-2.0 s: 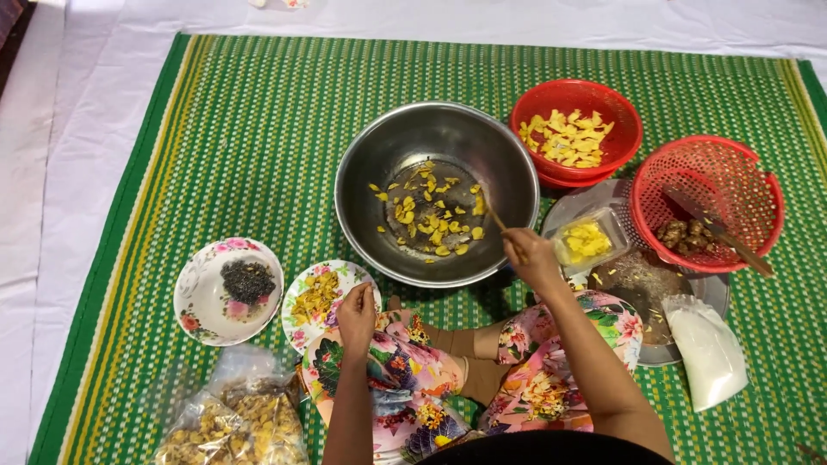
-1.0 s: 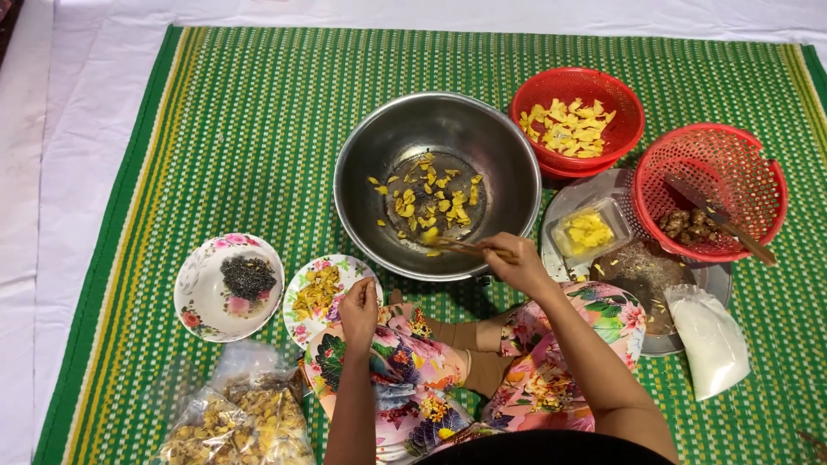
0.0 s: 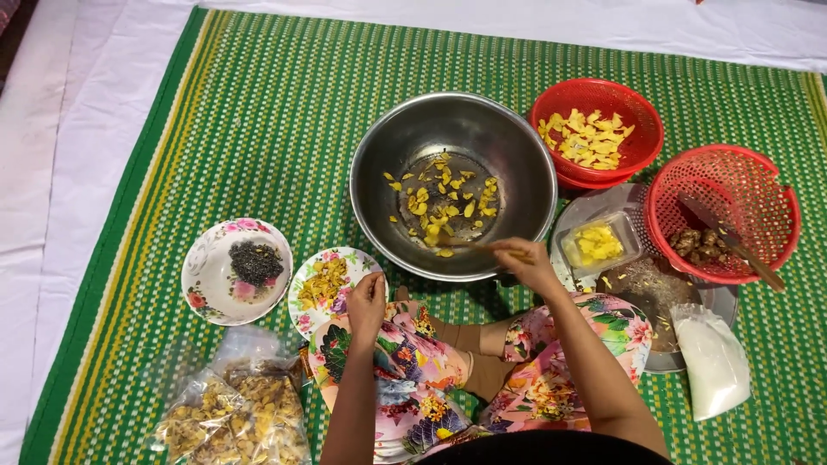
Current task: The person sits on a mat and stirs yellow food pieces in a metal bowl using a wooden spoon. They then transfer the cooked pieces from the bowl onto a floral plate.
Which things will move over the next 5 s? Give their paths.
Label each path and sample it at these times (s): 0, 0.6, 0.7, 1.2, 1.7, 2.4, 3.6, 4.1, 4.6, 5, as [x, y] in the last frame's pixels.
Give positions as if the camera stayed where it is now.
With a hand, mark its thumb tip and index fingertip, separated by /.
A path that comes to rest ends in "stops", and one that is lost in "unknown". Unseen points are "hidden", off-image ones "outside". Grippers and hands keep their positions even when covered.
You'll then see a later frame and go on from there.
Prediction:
wooden chopsticks: [488, 248] [487, 232] [479, 245] [506, 222] [482, 225] [500, 216] [440, 228] [461, 178] [411, 191] [458, 205]
right hand: [496, 253]/[491, 249] [505, 244]/[501, 241] [496, 254]/[492, 250] [516, 237]/[511, 233] [499, 242]/[492, 238] [511, 230]/[507, 225] [453, 235]/[449, 230] [471, 192]/[467, 186] [427, 197]/[421, 192] [468, 217]/[464, 214]

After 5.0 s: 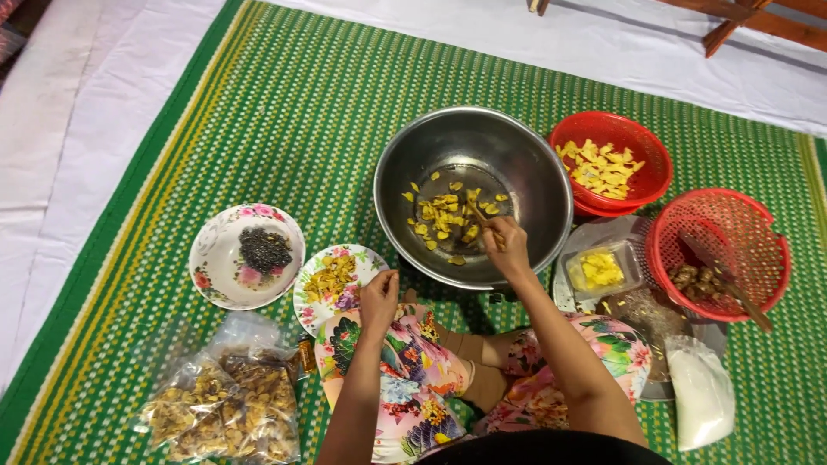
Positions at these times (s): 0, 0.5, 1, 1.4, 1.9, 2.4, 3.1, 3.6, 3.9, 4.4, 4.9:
wooden chopsticks: [481, 217] [466, 238] [539, 267] [523, 241] [533, 209] [526, 231] [510, 231] [496, 232] [516, 211] [514, 238] [522, 230]
left hand: [396, 279]/[399, 275] [401, 288]/[404, 284] [448, 354]/[435, 311] [492, 376]/[472, 371] [460, 408]/[445, 365] [476, 405]/[454, 364] [462, 377]/[461, 363] stops
right hand: [489, 230]/[485, 227] [482, 256]/[476, 253] [547, 286]/[541, 280] [530, 250]/[522, 246] [551, 214]/[546, 207] [533, 234]/[528, 229] [534, 227]/[530, 222] [521, 235]/[516, 227] [534, 222]/[532, 214] [530, 242]/[525, 235] [545, 233]/[542, 225]

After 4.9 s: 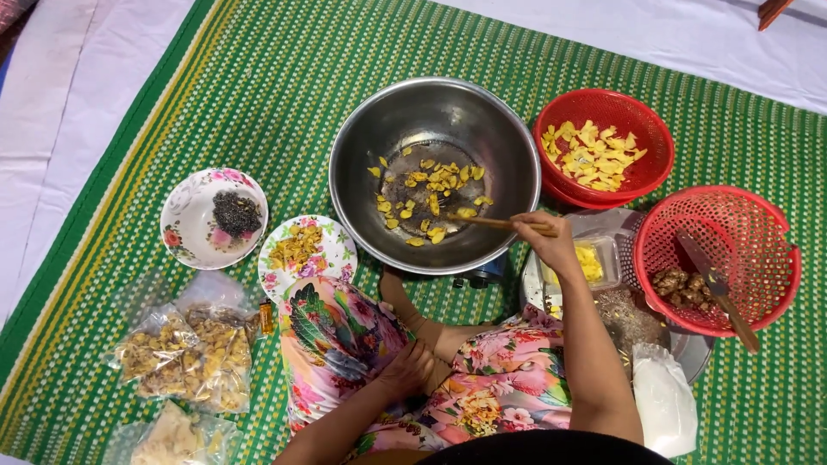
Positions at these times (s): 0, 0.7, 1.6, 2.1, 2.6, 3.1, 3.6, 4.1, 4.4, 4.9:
wooden chopsticks: [491, 222] [490, 226] [502, 213] [504, 202] [449, 230] [491, 201] [440, 223] [409, 215] [426, 243] [481, 185]
right hand: [515, 227]/[513, 218] [503, 230]/[500, 220] [520, 218]/[518, 209] [508, 210]/[511, 200] [464, 240]/[457, 232] [495, 212]/[494, 203] [451, 240]/[443, 228] [417, 243]/[412, 234] [431, 251]/[423, 243] [483, 218]/[481, 206]

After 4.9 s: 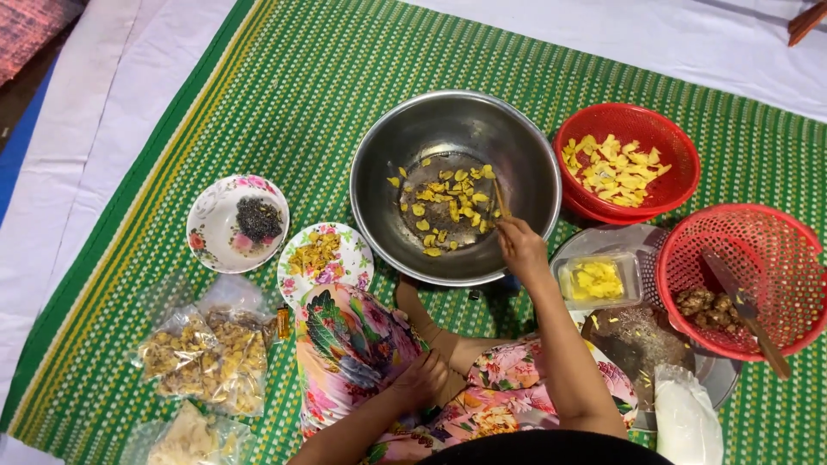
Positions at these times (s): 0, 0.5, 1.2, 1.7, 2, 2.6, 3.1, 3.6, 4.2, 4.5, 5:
wooden chopsticks: [500, 200] [490, 232] [462, 254] [466, 235] [479, 238] [453, 253] [435, 241] [428, 250] [453, 241] [453, 227] [422, 211]
left hand: [443, 381]/[444, 364] [424, 373]/[430, 359] [381, 255]/[364, 236] [376, 252]/[358, 232] [373, 252]/[356, 232] [374, 253]/[356, 231] [373, 252]/[356, 231] [372, 252]/[357, 232] [373, 253]/[359, 233] [373, 253]/[363, 234] [375, 253]/[366, 238]
right hand: [502, 233]/[500, 221] [501, 254]/[496, 241] [472, 264]/[467, 257] [472, 252]/[465, 245] [489, 248]/[483, 239] [464, 266]/[458, 262] [450, 263]/[445, 257] [434, 265]/[427, 258] [460, 265]/[456, 257] [460, 237]/[456, 230] [437, 215]/[433, 211]

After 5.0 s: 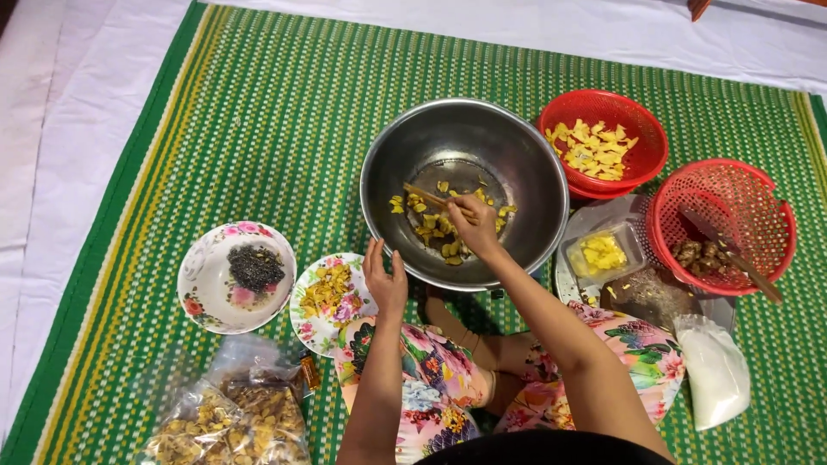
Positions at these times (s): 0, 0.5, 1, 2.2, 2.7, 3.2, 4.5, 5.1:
wooden chopsticks: [437, 200] [463, 228] [434, 234] [515, 241] [514, 242] [522, 256] [514, 219] [504, 256]
right hand: [453, 201]/[447, 198] [466, 231]/[467, 230] [442, 251]/[435, 246] [526, 252]/[522, 246] [532, 263]/[525, 256] [531, 264]/[526, 257] [521, 230]/[522, 224] [510, 264]/[505, 259]

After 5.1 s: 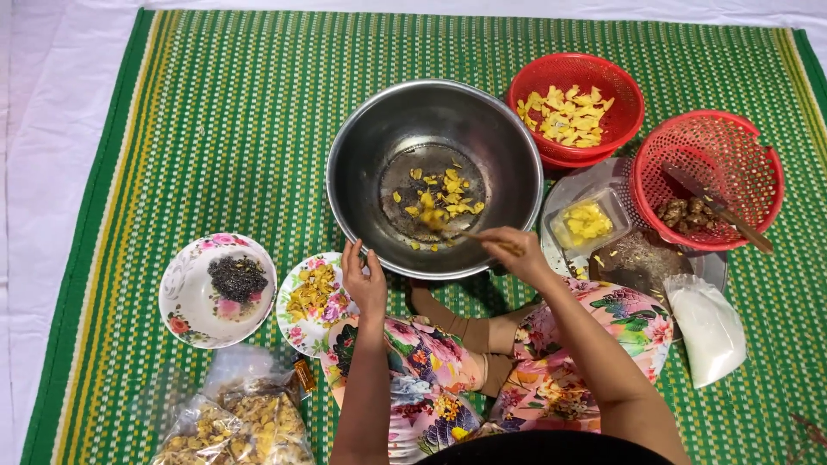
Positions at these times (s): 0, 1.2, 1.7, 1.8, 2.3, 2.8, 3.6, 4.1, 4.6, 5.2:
wooden chopsticks: [478, 236] [497, 215] [478, 244] [483, 225] [482, 226] [490, 211] [477, 207] [463, 178] [470, 212] [482, 189]
left hand: [369, 252]/[360, 240] [367, 252]/[358, 240] [366, 252]/[357, 240] [366, 252]/[356, 240] [367, 252]/[357, 240] [366, 252]/[356, 240] [365, 251]/[354, 239] [360, 267]/[343, 255] [362, 319]/[351, 305] [380, 306]/[371, 292]
right hand: [485, 244]/[480, 240] [512, 233]/[509, 227] [498, 247]/[495, 244] [501, 230]/[498, 228] [495, 234]/[488, 231] [503, 219]/[498, 215] [487, 217]/[482, 211] [470, 190]/[466, 185] [471, 219]/[468, 214] [485, 203]/[484, 188]

